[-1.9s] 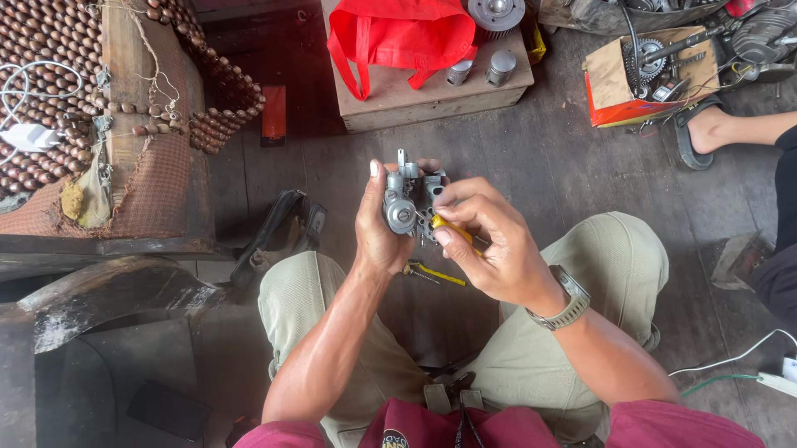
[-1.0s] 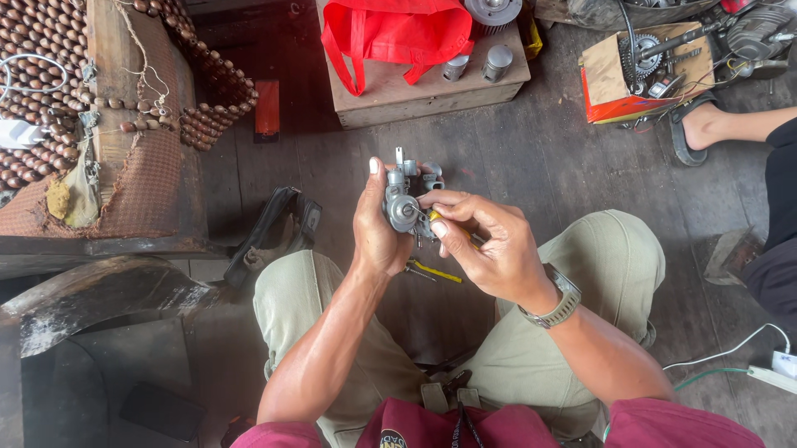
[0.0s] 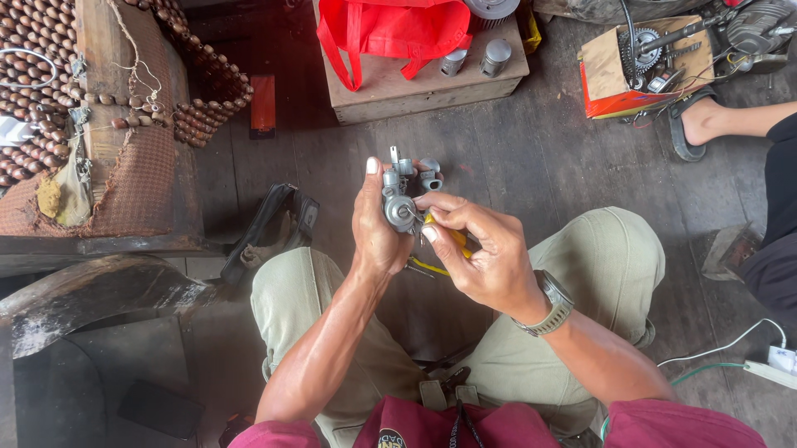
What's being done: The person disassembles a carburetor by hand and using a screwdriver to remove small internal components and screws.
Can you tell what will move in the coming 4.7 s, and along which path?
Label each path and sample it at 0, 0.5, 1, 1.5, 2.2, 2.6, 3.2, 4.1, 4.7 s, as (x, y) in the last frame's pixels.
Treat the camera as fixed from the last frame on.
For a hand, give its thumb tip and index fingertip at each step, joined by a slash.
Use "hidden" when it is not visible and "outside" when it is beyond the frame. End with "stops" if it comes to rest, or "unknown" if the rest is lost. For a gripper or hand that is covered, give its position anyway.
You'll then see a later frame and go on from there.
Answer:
yellow-handled screwdriver: (448, 234) (448, 243) (450, 243) (445, 247) (449, 248) (451, 250) (450, 247) (454, 244) (450, 231)
left hand: (370, 161)/(414, 172) (374, 166)/(419, 179) (376, 169)/(421, 182) (370, 166)/(415, 182) (379, 170)/(424, 184) (374, 173)/(421, 185) (376, 173)/(420, 188) (380, 167)/(425, 182) (383, 158)/(427, 171)
right hand: (431, 225)/(428, 227) (429, 235)/(429, 235) (430, 233)/(433, 234) (427, 242)/(427, 239) (431, 239)/(431, 242) (430, 243)/(431, 245) (432, 240)/(432, 240) (433, 236)/(433, 238) (429, 227)/(432, 230)

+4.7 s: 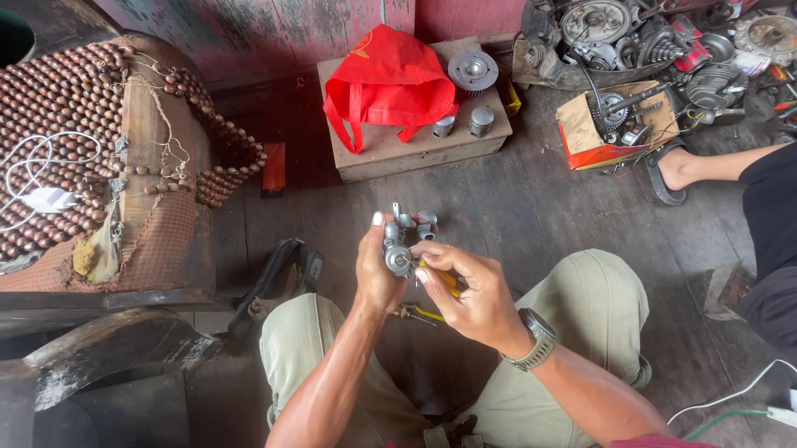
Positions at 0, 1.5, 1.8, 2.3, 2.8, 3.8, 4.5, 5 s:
left hand: (381, 214)/(420, 224) (381, 226)/(420, 219) (373, 232)/(407, 227) (379, 232)/(413, 226) (380, 232)/(416, 227) (388, 238)/(419, 231) stops

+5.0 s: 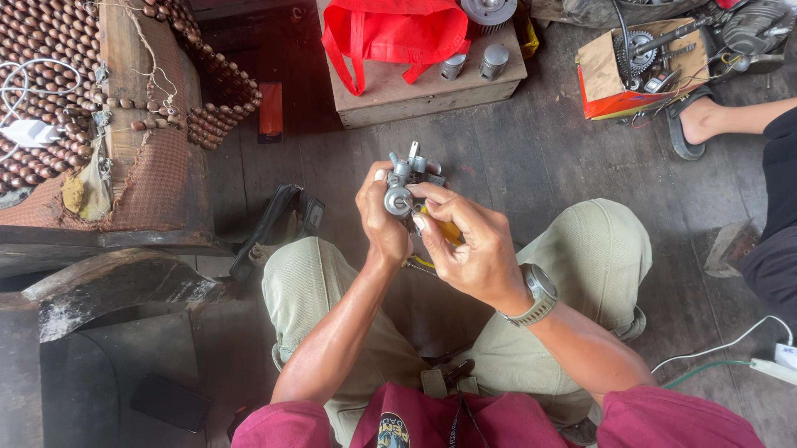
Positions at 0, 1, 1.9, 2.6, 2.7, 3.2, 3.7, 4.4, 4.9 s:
left hand: (384, 178)/(423, 172) (377, 170)/(408, 163) (371, 174)/(406, 167) (380, 173)/(418, 165) (381, 173)/(419, 166) (376, 173)/(413, 162) (379, 173)/(416, 163) (383, 176)/(413, 173) (377, 182)/(404, 179)
right hand: (423, 218)/(428, 222) (412, 213)/(398, 194) (416, 210)/(399, 198) (431, 207)/(416, 194) (428, 208)/(417, 185) (421, 214)/(415, 212) (415, 215)/(412, 214) (420, 216)/(418, 215) (416, 218)/(420, 221)

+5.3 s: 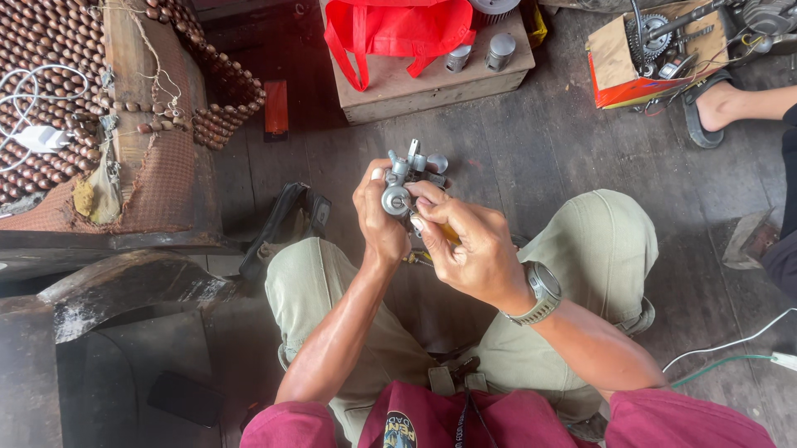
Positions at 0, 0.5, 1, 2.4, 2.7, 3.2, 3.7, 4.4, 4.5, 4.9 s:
grey metal carburetor: (402, 188) (402, 190) (398, 193) (404, 195) (404, 195) (403, 195) (402, 198) stops
left hand: (381, 180)/(409, 176) (382, 177)/(413, 166) (388, 173)/(430, 163) (384, 179)/(423, 177) (383, 180)/(425, 177) (382, 180)/(424, 179) (382, 178)/(428, 180) stops
right hand: (422, 219)/(424, 223) (421, 214)/(427, 216) (427, 213)/(425, 208) (430, 222)/(434, 224) (428, 223)/(431, 226) (426, 227)/(431, 232) (429, 229)/(435, 238) (431, 226)/(435, 233) (433, 228)/(438, 238) (430, 231)/(436, 241)

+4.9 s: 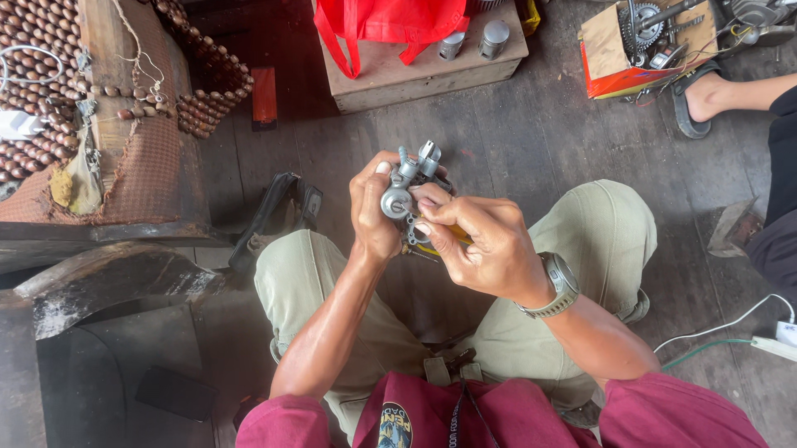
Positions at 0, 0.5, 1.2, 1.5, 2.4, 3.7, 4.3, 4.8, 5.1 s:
yellow-handled screwdriver: (455, 230) (456, 231) (460, 231) (460, 231) (458, 232) (461, 230) (470, 225) (458, 215) (457, 210)
left hand: (391, 171)/(431, 169) (393, 164)/(434, 165) (397, 168)/(435, 166) (400, 166)/(439, 170) (397, 169)/(435, 170) (406, 166)/(439, 172) (397, 167)/(423, 173) (393, 162)/(422, 174) (408, 167)/(435, 176)
right hand: (429, 220)/(435, 229) (431, 218)/(437, 232) (432, 218)/(433, 223) (432, 222)/(435, 228) (436, 225)/(440, 232) (437, 223)/(440, 225) (439, 214)/(446, 215) (423, 221)/(422, 177) (423, 212)/(417, 197)

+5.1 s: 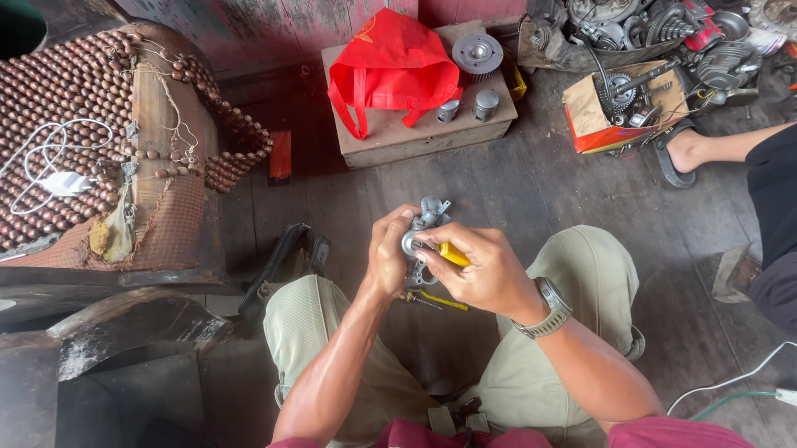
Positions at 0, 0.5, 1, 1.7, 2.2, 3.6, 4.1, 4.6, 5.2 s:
left hand: (410, 215)/(434, 224) (404, 219)/(428, 224) (398, 219)/(419, 218) (405, 222)/(423, 222) (410, 219)/(432, 226) (419, 223)/(440, 236) (420, 223)/(441, 235) (419, 224)/(440, 237) (421, 220)/(443, 230)
right hand: (422, 254)/(417, 241) (425, 257)/(423, 245) (430, 257)/(428, 248) (438, 261)/(431, 251) (440, 260)/(433, 249) (437, 259)/(433, 248) (437, 258)/(434, 249) (438, 260)/(431, 247) (434, 260)/(429, 244)

